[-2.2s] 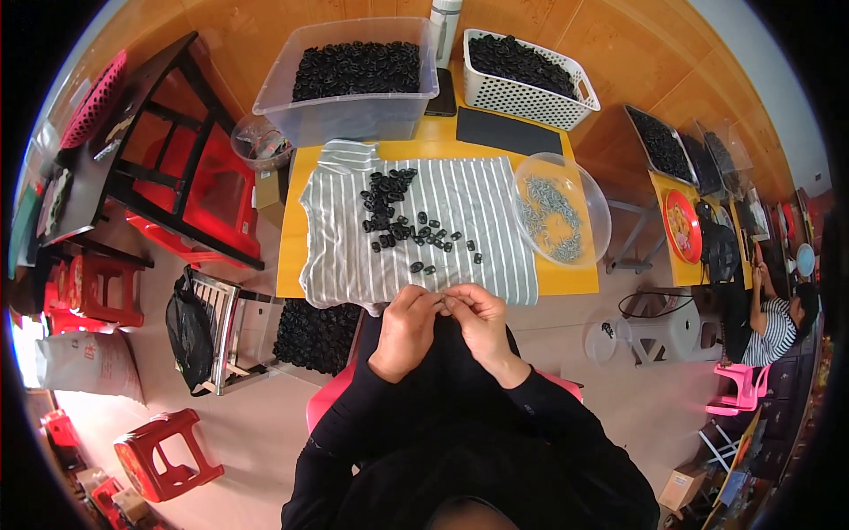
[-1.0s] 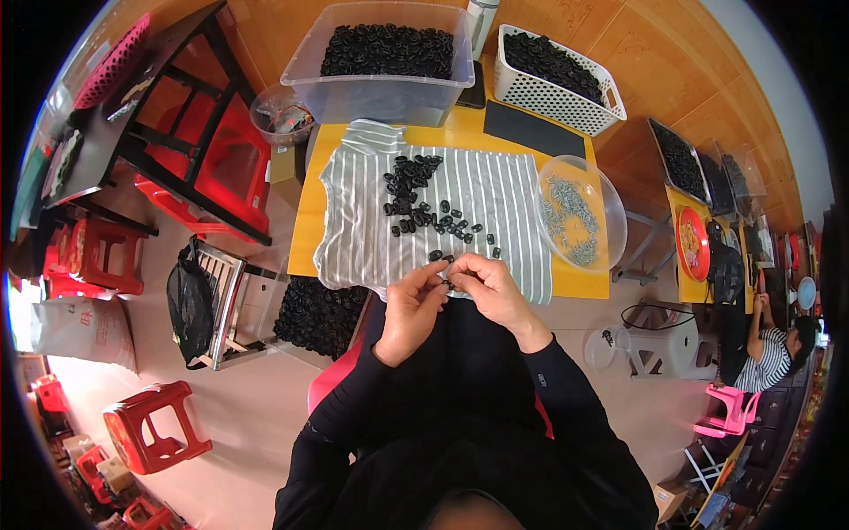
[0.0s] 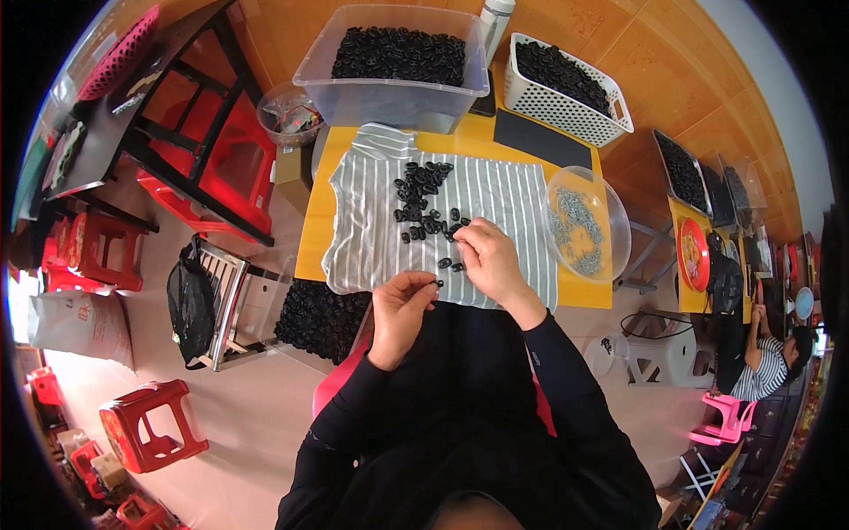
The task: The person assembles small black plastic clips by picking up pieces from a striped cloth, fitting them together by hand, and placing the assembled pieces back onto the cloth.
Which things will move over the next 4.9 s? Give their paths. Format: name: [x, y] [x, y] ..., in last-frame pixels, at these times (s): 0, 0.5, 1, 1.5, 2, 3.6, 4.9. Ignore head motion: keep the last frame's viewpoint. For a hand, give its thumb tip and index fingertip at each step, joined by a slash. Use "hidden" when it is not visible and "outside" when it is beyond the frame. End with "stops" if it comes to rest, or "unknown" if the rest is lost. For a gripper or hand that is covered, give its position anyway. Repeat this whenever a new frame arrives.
black plastic clip base: [439, 282] [437, 280] [441, 285] [445, 289] hidden [454, 301] [463, 303]
black oval clip cover: [458, 266] [463, 265] [467, 264] [468, 268] hidden [453, 294] [464, 299]
right hand: [465, 244]/[463, 239] [450, 266]/[450, 261] [478, 268]/[476, 264] [481, 270]/[478, 265] [475, 278]/[464, 270] [460, 291]/[458, 291] [470, 307]/[469, 296]

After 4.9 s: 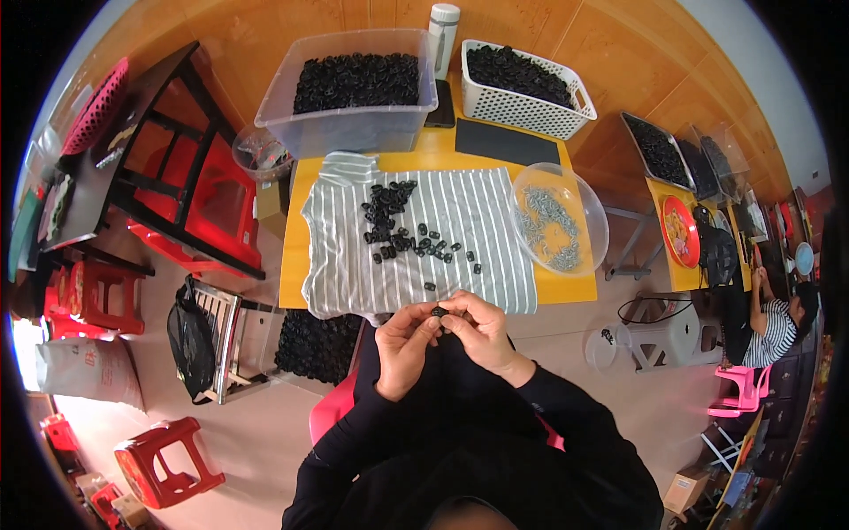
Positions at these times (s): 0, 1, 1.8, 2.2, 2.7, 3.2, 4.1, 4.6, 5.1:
black plastic clip base: [430, 286] [430, 286] [430, 286] [430, 286] [430, 287] [429, 291] [429, 306] stops
black oval clip cover: hidden hidden [428, 238] [426, 296] [402, 288] [397, 280] stops
left hand: [436, 321]/[436, 303] [428, 308]/[428, 294] [427, 311]/[428, 296] [420, 303]/[422, 290] [401, 293]/[404, 281] [411, 301]/[410, 285] [422, 307]/[426, 300] [426, 309]/[421, 286] [428, 313]/[426, 291]
right hand: [447, 317]/[444, 307] [422, 225]/[405, 215] [432, 238]/[435, 231] [433, 294]/[433, 294] [437, 291]/[437, 283] [435, 293]/[438, 292] [475, 240]/[468, 234] [438, 293]/[434, 295] [434, 301]/[436, 305]

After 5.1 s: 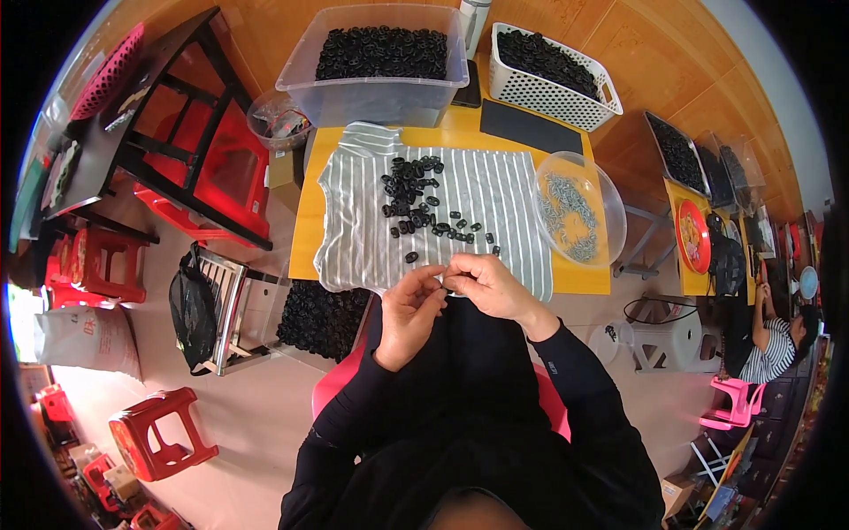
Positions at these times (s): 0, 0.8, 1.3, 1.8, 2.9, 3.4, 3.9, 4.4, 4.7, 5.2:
black plastic clip base: [444, 290] [429, 291] [417, 286] [459, 290] [451, 288] [452, 286] [459, 295] [459, 289] hidden hidden
black oval clip cover: [411, 257] [411, 257] [418, 262] [459, 271] [447, 281] [452, 282] [459, 292] [459, 286] hidden hidden
left hand: [442, 292]/[442, 269] [424, 294]/[422, 282] [413, 291]/[407, 270] [455, 294]/[455, 265] [446, 291]/[447, 271] [448, 292]/[448, 273] [453, 300]/[456, 285] [454, 299]/[454, 278] [442, 290]/[440, 270] [444, 287]/[444, 272]
right hand: [449, 281]/[452, 285] [445, 288]/[437, 276] [421, 265]/[424, 261] [466, 271]/[461, 264] [457, 282]/[453, 276] [457, 294]/[456, 277] [463, 302]/[465, 290] [468, 290]/[468, 280] [561, 87]/[559, 79] [439, 199]/[437, 196]

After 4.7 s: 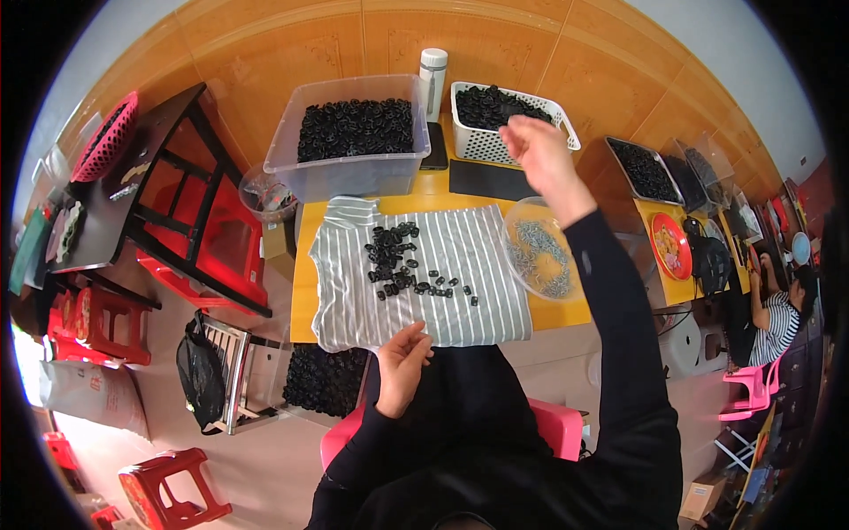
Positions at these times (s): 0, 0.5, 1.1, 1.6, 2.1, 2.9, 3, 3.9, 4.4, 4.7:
black plastic clip base: hidden hidden [411, 241] [413, 326] [391, 308] [420, 328] [420, 329] [421, 332] [420, 329] [415, 327]
left hand: [428, 340]/[424, 323] [429, 338]/[428, 325] [426, 336]/[425, 323] [411, 331]/[412, 323] [392, 321]/[392, 314] [410, 330]/[413, 324] [411, 331]/[414, 325] [418, 335]/[420, 330] [414, 332]/[415, 327] [410, 331]/[411, 326]
right hand: [508, 140]/[506, 132] [417, 259]/[414, 257] [415, 246]/[418, 244] [419, 328]/[418, 325] [471, 256]/[469, 251] [427, 320]/[425, 321] [427, 320]/[425, 322] [428, 323]/[428, 325] [434, 284]/[434, 281] [432, 286]/[432, 283]

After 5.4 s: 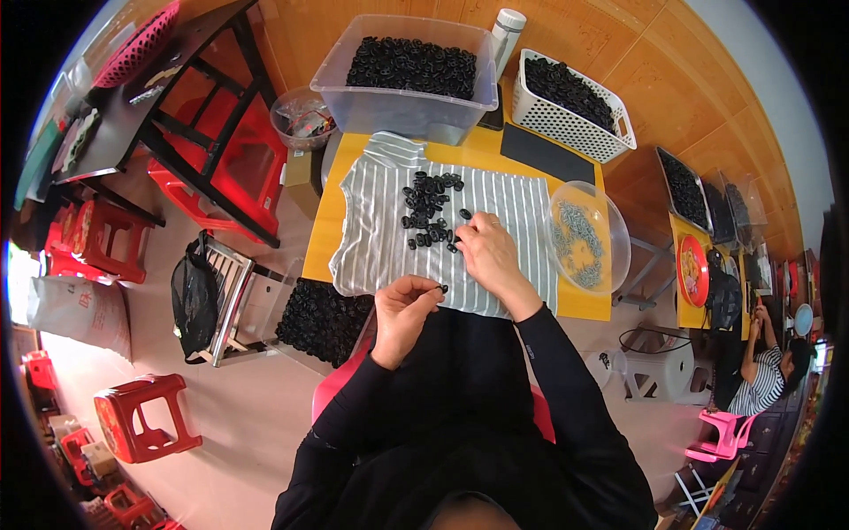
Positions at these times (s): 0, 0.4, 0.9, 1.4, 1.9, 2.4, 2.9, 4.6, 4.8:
black plastic clip base: [443, 288] [441, 287] [445, 291] [446, 293] [460, 311] [498, 393] [503, 408] hidden hidden
black oval clip cover: [456, 238] [463, 272] [468, 274] [470, 276] [482, 290] [500, 379] [504, 402] hidden hidden
left hand: [436, 291]/[438, 287] [435, 290]/[433, 280] [439, 293]/[436, 278] [439, 295]/[437, 281] [454, 312]/[454, 292] [490, 396]/[498, 370] [494, 415]/[503, 394] [456, 357]/[453, 334] [444, 348]/[444, 333]
right hand: [461, 244]/[465, 239] [470, 270]/[471, 269] [480, 278]/[478, 272] [479, 280]/[466, 271] [488, 291]/[482, 285] [512, 377]/[505, 370] [514, 401]/[511, 396] [580, 250]/[587, 247] [567, 153]/[565, 153]

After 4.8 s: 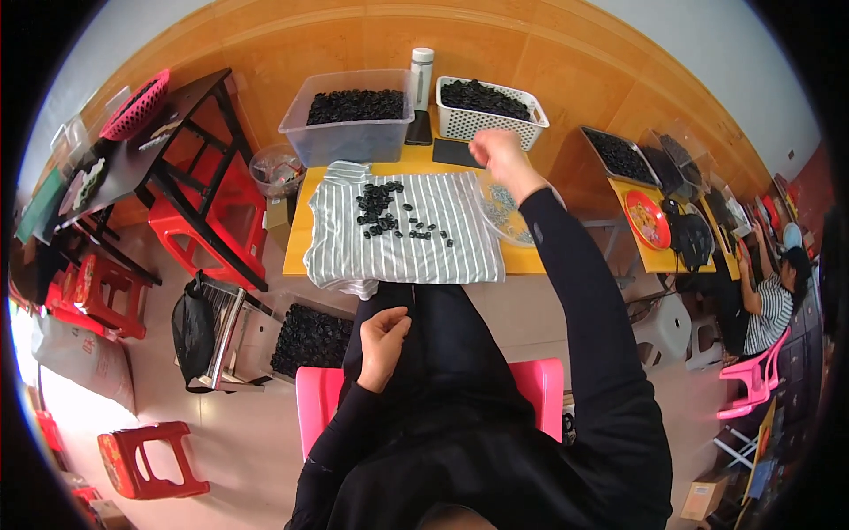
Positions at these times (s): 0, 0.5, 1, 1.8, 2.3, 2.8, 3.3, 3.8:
black oval clip cover: [407, 207] [405, 204] [406, 256] [414, 253] stops
black plastic clip base: hidden [397, 234] [397, 234] [397, 234] [398, 238] [426, 258] [427, 265] [430, 266]
left hand: [409, 319]/[407, 308] [412, 318]/[413, 311] [406, 304]/[407, 297] [399, 290]/[398, 281] [392, 241]/[397, 235] [420, 263]/[423, 259] stops
right hand: [477, 138]/[474, 138] [411, 207]/[410, 205] [416, 260]/[411, 256] [439, 214]/[435, 213] [445, 267]/[445, 265] [438, 251]/[437, 252] [433, 259]/[432, 261] [435, 260]/[434, 262]

